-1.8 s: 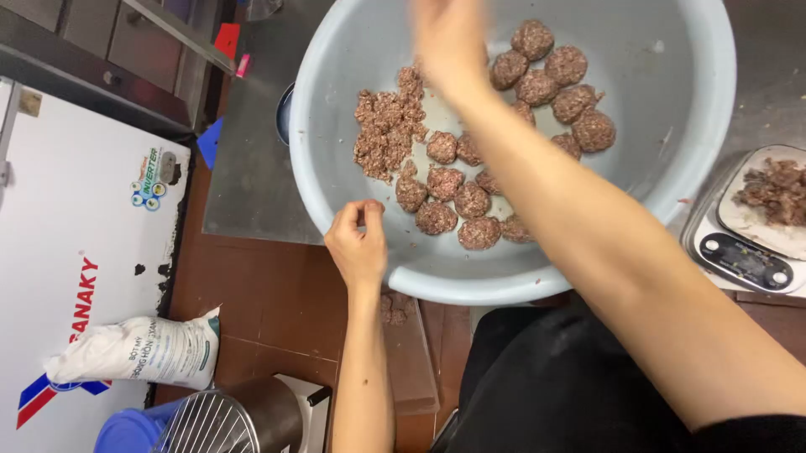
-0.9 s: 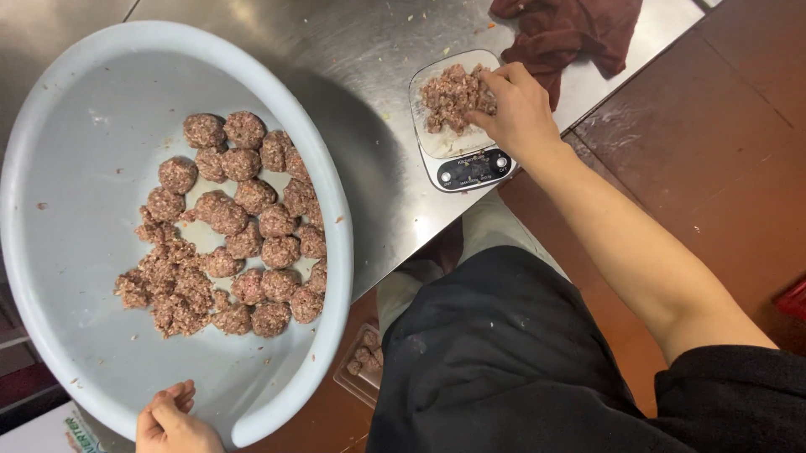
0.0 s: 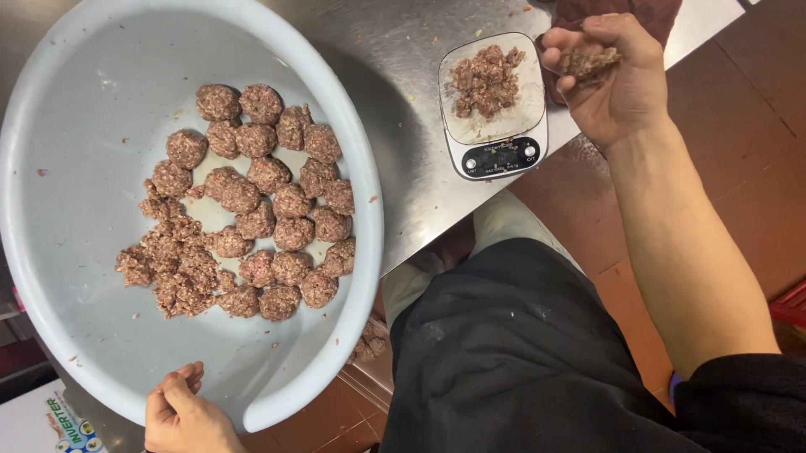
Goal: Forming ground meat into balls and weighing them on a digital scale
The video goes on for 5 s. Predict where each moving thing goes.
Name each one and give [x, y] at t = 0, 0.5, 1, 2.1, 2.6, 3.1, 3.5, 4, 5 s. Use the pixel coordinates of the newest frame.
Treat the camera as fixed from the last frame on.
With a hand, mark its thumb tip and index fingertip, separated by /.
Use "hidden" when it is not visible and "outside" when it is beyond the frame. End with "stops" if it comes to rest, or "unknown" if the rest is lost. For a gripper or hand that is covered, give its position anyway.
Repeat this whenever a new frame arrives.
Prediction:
ground meat portion: [485, 81] [485, 81] [485, 81] [485, 81] [485, 81] [491, 64] [496, 52] [293, 186] [232, 229]
small pinch of ground meat: [587, 62] [597, 78] [527, 98] [559, 16] [253, 268] hidden hidden hidden hidden
left hand: [167, 379]/[193, 370] [168, 380]/[188, 370] [169, 383]/[188, 371] [173, 380]/[192, 369] [212, 250]/[222, 254] [101, 275]/[106, 265] [98, 267]/[108, 250] [239, 175]/[261, 171] [146, 276]/[141, 228]
right hand: [588, 23]/[596, 34] [596, 26]/[605, 52] [526, 109]/[520, 92] [574, 7]/outside [275, 233]/[267, 205] unknown

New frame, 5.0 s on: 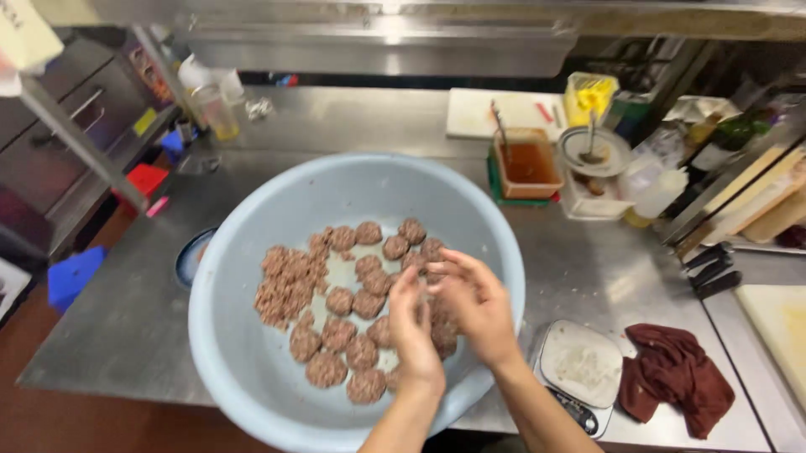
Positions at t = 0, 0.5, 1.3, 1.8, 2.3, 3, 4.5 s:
ground meat portion: [431, 299] [409, 304] hidden hidden [401, 316] [384, 240] hidden
left hand: [427, 286]/[430, 265] [389, 276]/[413, 267] unknown

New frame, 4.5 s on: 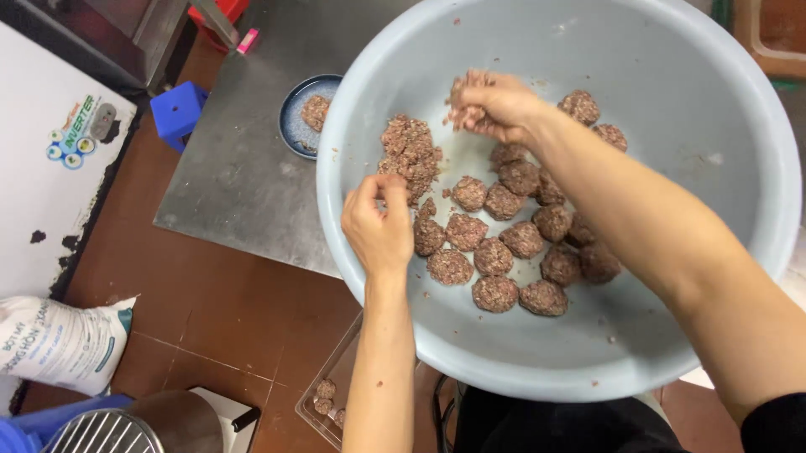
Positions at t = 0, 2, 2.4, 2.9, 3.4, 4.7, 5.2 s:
ground meat portion: [463, 103] outside outside outside outside outside [794, 334]
left hand: [390, 184]/[402, 190] [388, 152]/[391, 154] [389, 184]/[399, 190] [393, 187]/[400, 193] [391, 186]/[393, 187] [375, 174]/[379, 175] unknown
right hand: [453, 110]/[459, 98] outside outside outside outside [789, 213]/[789, 193] [797, 331]/outside

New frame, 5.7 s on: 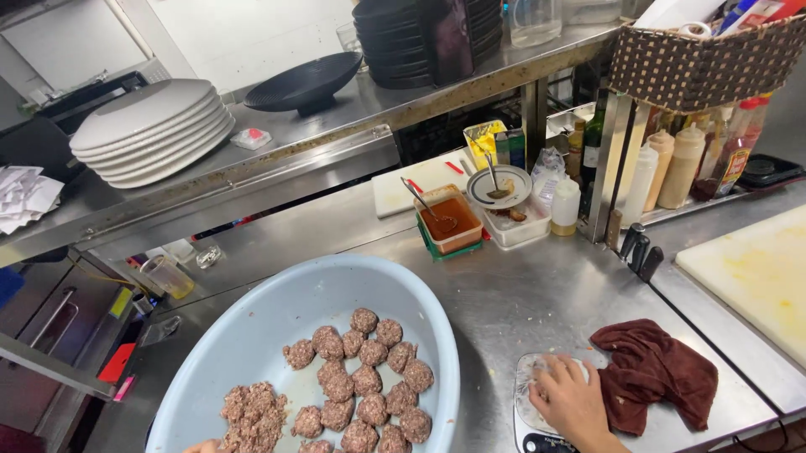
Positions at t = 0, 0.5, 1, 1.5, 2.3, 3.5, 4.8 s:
left hand: [215, 428]/[224, 426] [201, 445]/[211, 445] [212, 444]/[221, 445] [215, 442]/[225, 441] [215, 444]/[223, 444] [226, 441]/[232, 446] [230, 442]/[238, 446]
right hand: [533, 387]/[536, 377] [543, 347]/[535, 350] [523, 392]/[522, 382] [508, 400]/[507, 385] [525, 371]/[513, 362] [522, 379]/[524, 376] [597, 376]/[592, 366]

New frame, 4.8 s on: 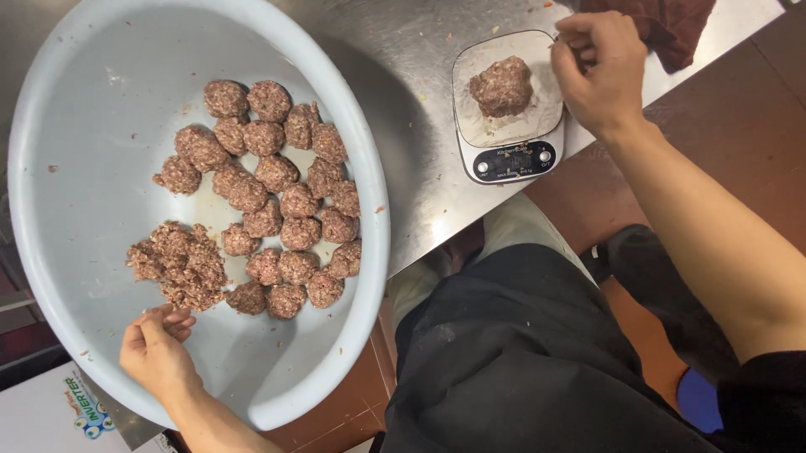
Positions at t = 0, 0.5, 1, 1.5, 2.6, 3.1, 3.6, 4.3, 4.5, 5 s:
ground meat portion: [501, 87] [501, 87] [501, 87] [501, 87] [501, 87] [487, 92] [491, 41] [302, 203] [259, 240] hidden
left hand: [154, 314]/[167, 310] [160, 314]/[171, 311] [155, 317]/[168, 314] [150, 313]/[168, 306] [82, 372]/[88, 361] [105, 360]/[110, 352] [138, 347]/[170, 317] [206, 270]/[181, 231] [176, 306]/[143, 245] [202, 268]/[220, 252]
right hand: [565, 44]/[560, 31] [618, 43]/[614, 32] [519, 92]/[528, 78] [519, 98]/[523, 92] outside [467, 128]/[456, 97] outside [206, 241]/[218, 250] [215, 240]/[231, 247] [170, 289]/[143, 284]

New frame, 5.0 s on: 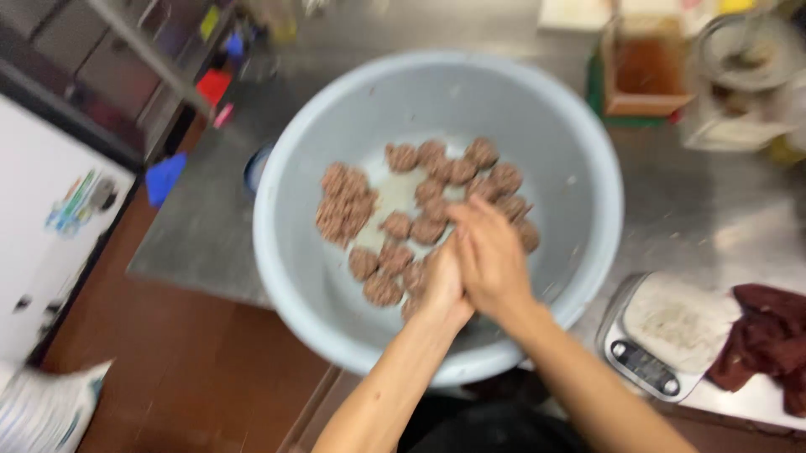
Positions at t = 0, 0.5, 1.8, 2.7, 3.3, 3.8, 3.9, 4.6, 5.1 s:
ground meat portion: hidden hidden hidden hidden [347, 186] [346, 182] [346, 182] [707, 240] [708, 321]
left hand: [461, 233]/[482, 236] [575, 284]/[552, 204] [249, 150]/[244, 147] [247, 155]/[258, 154] [263, 166]/[278, 161] [262, 169]/[274, 162] [264, 168]/[276, 162] [262, 175]/[274, 174] [295, 176]/[301, 179]
right hand: [464, 229]/[448, 212] [517, 217]/[507, 228] [343, 208]/[345, 165] [360, 225]/[359, 212] [324, 182]/[347, 167] [338, 186]/[342, 183] [340, 186]/[340, 183] [713, 222]/[730, 220] [705, 304]/[717, 308]

